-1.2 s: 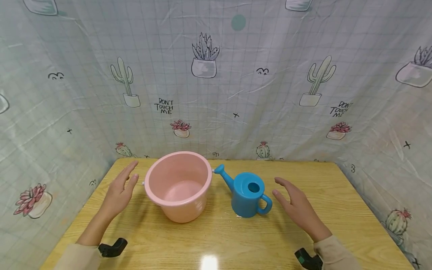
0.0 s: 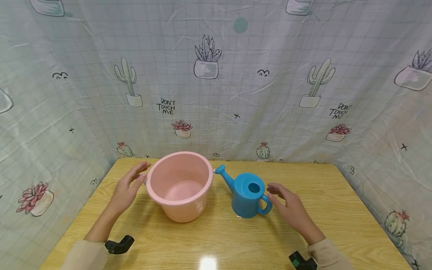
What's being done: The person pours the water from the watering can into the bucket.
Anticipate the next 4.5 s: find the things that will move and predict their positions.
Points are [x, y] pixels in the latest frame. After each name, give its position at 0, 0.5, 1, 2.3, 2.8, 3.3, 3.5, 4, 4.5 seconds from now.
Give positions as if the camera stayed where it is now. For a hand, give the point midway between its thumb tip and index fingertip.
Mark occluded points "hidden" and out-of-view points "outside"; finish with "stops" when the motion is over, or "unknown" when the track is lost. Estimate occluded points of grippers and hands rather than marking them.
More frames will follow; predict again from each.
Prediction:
right hand: [266, 191] [264, 191] [263, 192] [260, 196] [261, 197] stops

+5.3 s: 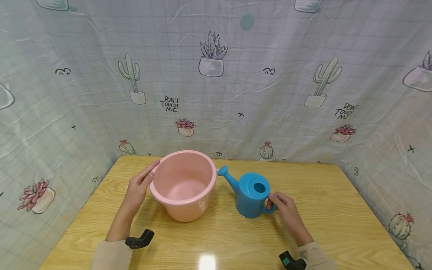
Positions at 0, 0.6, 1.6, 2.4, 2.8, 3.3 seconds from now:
right hand: [268, 199] [267, 195] [268, 197] [270, 193] [273, 191] [277, 189]

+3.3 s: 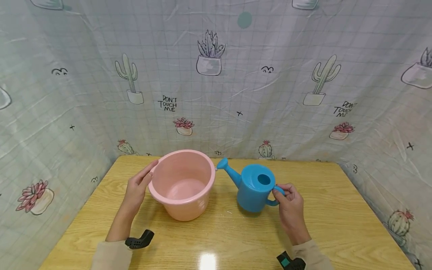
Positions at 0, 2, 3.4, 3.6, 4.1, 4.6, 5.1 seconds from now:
right hand: [274, 188] [268, 181] [269, 180] [271, 181] [271, 179] [270, 177] [270, 175]

